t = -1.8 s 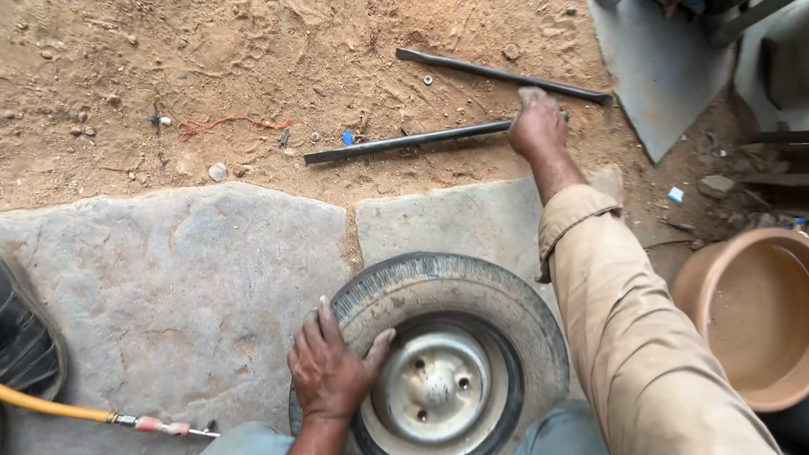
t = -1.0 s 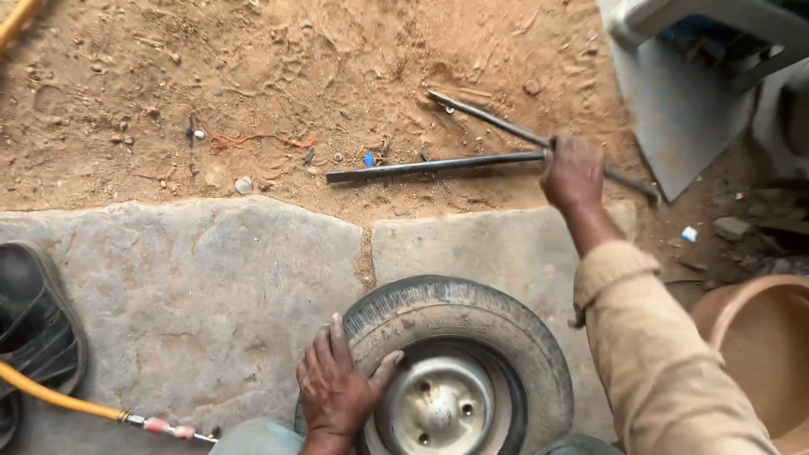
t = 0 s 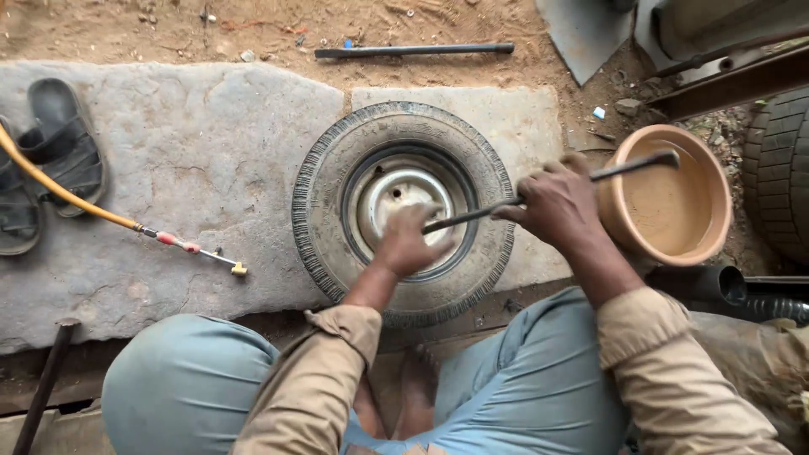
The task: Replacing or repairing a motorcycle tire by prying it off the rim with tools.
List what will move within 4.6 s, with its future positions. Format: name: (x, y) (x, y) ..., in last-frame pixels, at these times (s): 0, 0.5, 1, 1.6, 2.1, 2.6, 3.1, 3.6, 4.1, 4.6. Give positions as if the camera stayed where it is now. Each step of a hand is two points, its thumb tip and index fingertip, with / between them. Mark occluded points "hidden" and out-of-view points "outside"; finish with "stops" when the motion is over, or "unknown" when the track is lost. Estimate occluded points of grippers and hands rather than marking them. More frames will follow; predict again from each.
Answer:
slim steel tire lever with flared end: (546, 196) (445, 128) (432, 120) (416, 137) (399, 137) (398, 134) (403, 119) (444, 196) (574, 348) (585, 288)
left hand: (458, 242)/(442, 210) (456, 215)/(452, 220) (421, 253)/(412, 256) (414, 250)/(412, 262) (414, 247)/(413, 256) (414, 241)/(410, 251) (416, 230)/(373, 196) (439, 252)/(376, 190) (435, 260)/(373, 199) (435, 248)/(374, 191)
right hand: (492, 217)/(524, 205) (464, 124)/(432, 146) (434, 103)/(423, 122) (412, 110)/(404, 132) (394, 116)/(389, 137) (389, 115)/(395, 143) (397, 12)/(381, 67) (447, 112)/(458, 164) (758, 420)/(696, 434) (731, 283)/(715, 285)

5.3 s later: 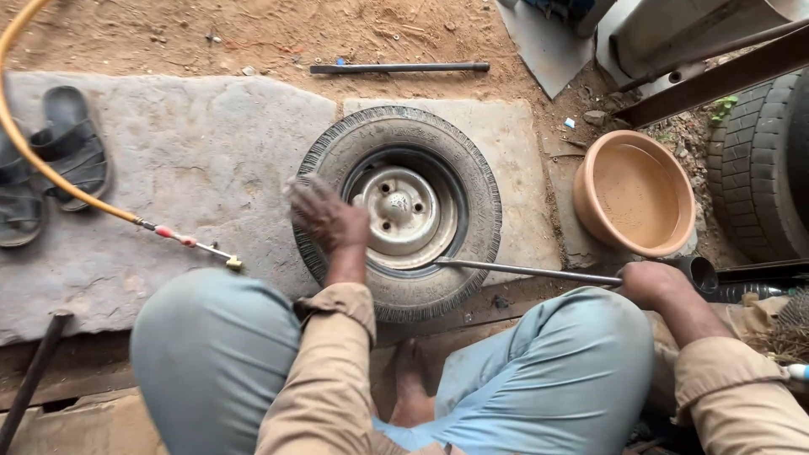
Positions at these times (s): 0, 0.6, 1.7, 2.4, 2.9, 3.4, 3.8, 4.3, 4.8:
slim steel tire lever with flared end: (556, 274) (534, 295) (526, 265) (494, 298) (477, 291) (466, 274) (536, 249) (570, 272) (558, 275)
thick dark steel pry bar: (32, 379) (32, 379) (32, 379) (38, 393) (101, 346) (213, 261) (397, 124) (540, 315) (539, 331)
left hand: (356, 198)/(301, 174) (355, 208)/(293, 179) (271, 193)/(258, 197) (83, 192)/(70, 192) (58, 276)/(43, 272) (162, 207)/(147, 206) (447, 110)/(425, 102) (626, 405)/(637, 410) (632, 416)/(621, 402)
right hand: (612, 296)/(625, 287) (615, 324)/(615, 317) (601, 273)/(615, 268) (607, 342)/(622, 348) (593, 332)/(606, 325) (583, 326)/(590, 333) (625, 263)/(609, 262) (629, 295)/(633, 301) (598, 298)/(616, 295)

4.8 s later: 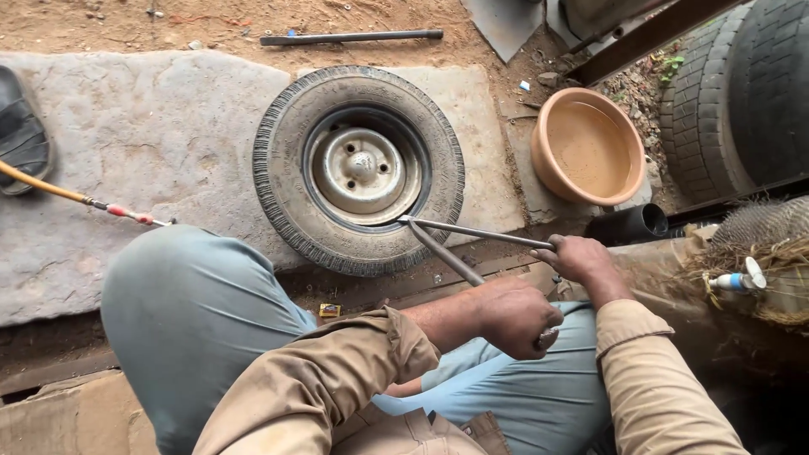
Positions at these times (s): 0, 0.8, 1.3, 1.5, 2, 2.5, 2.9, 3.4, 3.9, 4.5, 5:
slim steel tire lever with flared end: (499, 236) (499, 241) (487, 242) (478, 217) (510, 272) (437, 300) (448, 318) (443, 314) (485, 254) (417, 135) (435, 168)
thick dark steel pry bar: (470, 276) (470, 249) (448, 201) (454, 222) (463, 220) (478, 246) (477, 263) (444, 241) (448, 263) stops
left hand: (548, 338)/(540, 329) (551, 335)/(528, 306) (524, 214)/(516, 190) (530, 269)/(528, 245) (543, 241)/(528, 224) (552, 310)/(542, 285) (506, 262)/(488, 257) (487, 277)/(474, 258) (306, 175)/(233, 145) (309, 187)/(241, 151) (307, 186)/(239, 150)
right hand: (534, 253)/(553, 251) (540, 258)/(554, 257) (525, 256)/(544, 252) (527, 234)/(542, 227) (530, 293)/(560, 297) (467, 379)/(477, 359) (475, 373)/(480, 342) (472, 369)/(472, 334) (550, 294)/(537, 275) (440, 101)/(430, 118) (506, 140)/(476, 145)

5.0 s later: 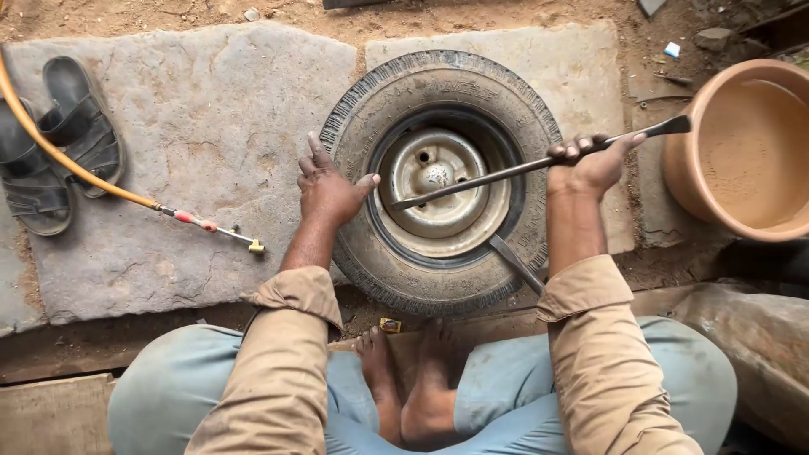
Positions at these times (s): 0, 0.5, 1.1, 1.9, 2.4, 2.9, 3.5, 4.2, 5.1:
slim steel tire lever with flared end: (537, 164) (506, 178) (524, 165) (244, 296) (203, 208) (243, 272) (417, 267) hidden (554, 197)
small tire on silver rim: (440, 182) (440, 182) (440, 182) (427, 186) (423, 152) (432, 181) (438, 177) (437, 185) (446, 177)
left hand: (377, 179)/(303, 134) (379, 184)/(303, 134) (379, 183)/(306, 133) (355, 156)/(310, 139) (296, 197)/(318, 205) (309, 203)/(326, 221) (311, 173)/(322, 194) (301, 172)/(309, 194) (335, 177)/(318, 198)
right hand: (650, 139)/(601, 140) (603, 153)/(563, 153) (731, 131)/(610, 125) (95, 415)/(158, 384) (5, 237)/(61, 220) (113, 332)/(96, 316) (490, 321)/(446, 285) (370, 363)/(378, 355) (715, 171)/(651, 201)

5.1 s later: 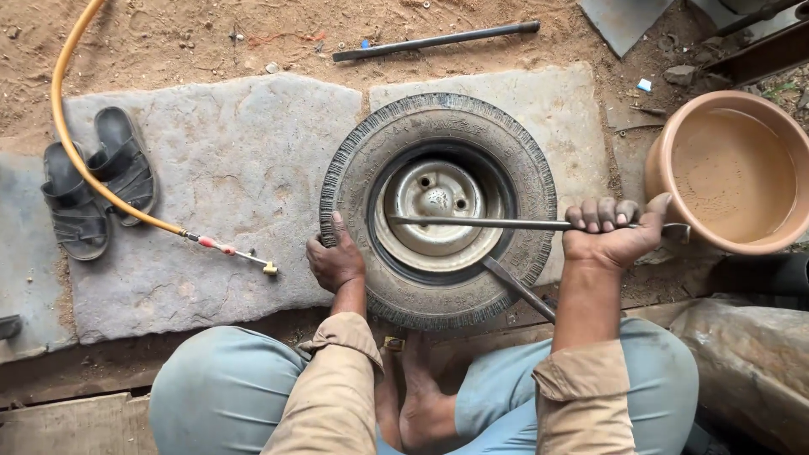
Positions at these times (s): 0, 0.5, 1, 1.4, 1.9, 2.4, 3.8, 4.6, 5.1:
slim steel tire lever with flared end: (537, 225) (502, 228) (500, 230) (472, 202) (281, 273) (162, 93) (638, 247) (696, 295) hidden
small tire on silver rim: (437, 211) (441, 211) (445, 214) (440, 203) (430, 205) (422, 184) (396, 226) stops
left hand: (336, 214)/(321, 235) (335, 216)/(319, 240) (340, 218)/(319, 242) (340, 200)/(322, 218) (336, 208)/(314, 220) (348, 207)/(317, 222) (384, 225)/(313, 200) (381, 235)/(315, 202) (383, 237)/(320, 200)
right hand: (677, 194)/(624, 224) (618, 223)/(587, 234) (597, 218)/(578, 231) (528, 204)/(519, 234) (208, 361)/(180, 361) (78, 66)/(103, 60) (622, 246)/(629, 244) (648, 266)/(642, 278) (626, 357)/(606, 347)

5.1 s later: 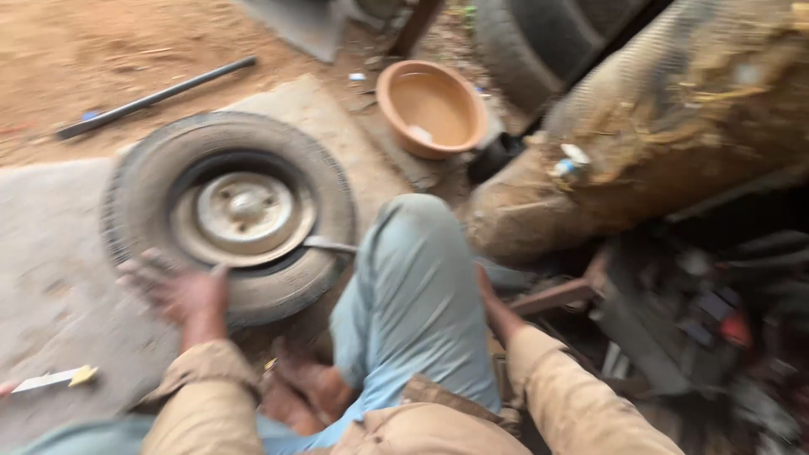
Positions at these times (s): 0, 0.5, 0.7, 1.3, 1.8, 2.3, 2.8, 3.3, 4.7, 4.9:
slim steel tire lever with flared end: hidden hidden hidden hidden (496, 184) (286, 174) (209, 218) (199, 198) (199, 206) (197, 196)
small tire on silver rim: (230, 217) (230, 217) (230, 217) (230, 217) (227, 211) (237, 199) (226, 183) (213, 168) (221, 184) (228, 188)
left hand: (228, 261)/(139, 253) (237, 254)/(159, 235) (228, 257)/(150, 243) (216, 253)/(139, 245) (166, 237)/(126, 271) (166, 233)/(130, 270) (155, 235)/(110, 271) (162, 231)/(104, 260) (182, 253)/(118, 273) (193, 253)/(134, 278)
right hand: (465, 260)/(452, 263) (456, 282)/(444, 290) (464, 279)/(454, 287) (494, 276)/(486, 283) (501, 155)/(496, 164) (242, 205)/(240, 168) (131, 281)/(128, 259) (116, 248)/(123, 227) (106, 250)/(138, 233) (116, 245)/(141, 223)

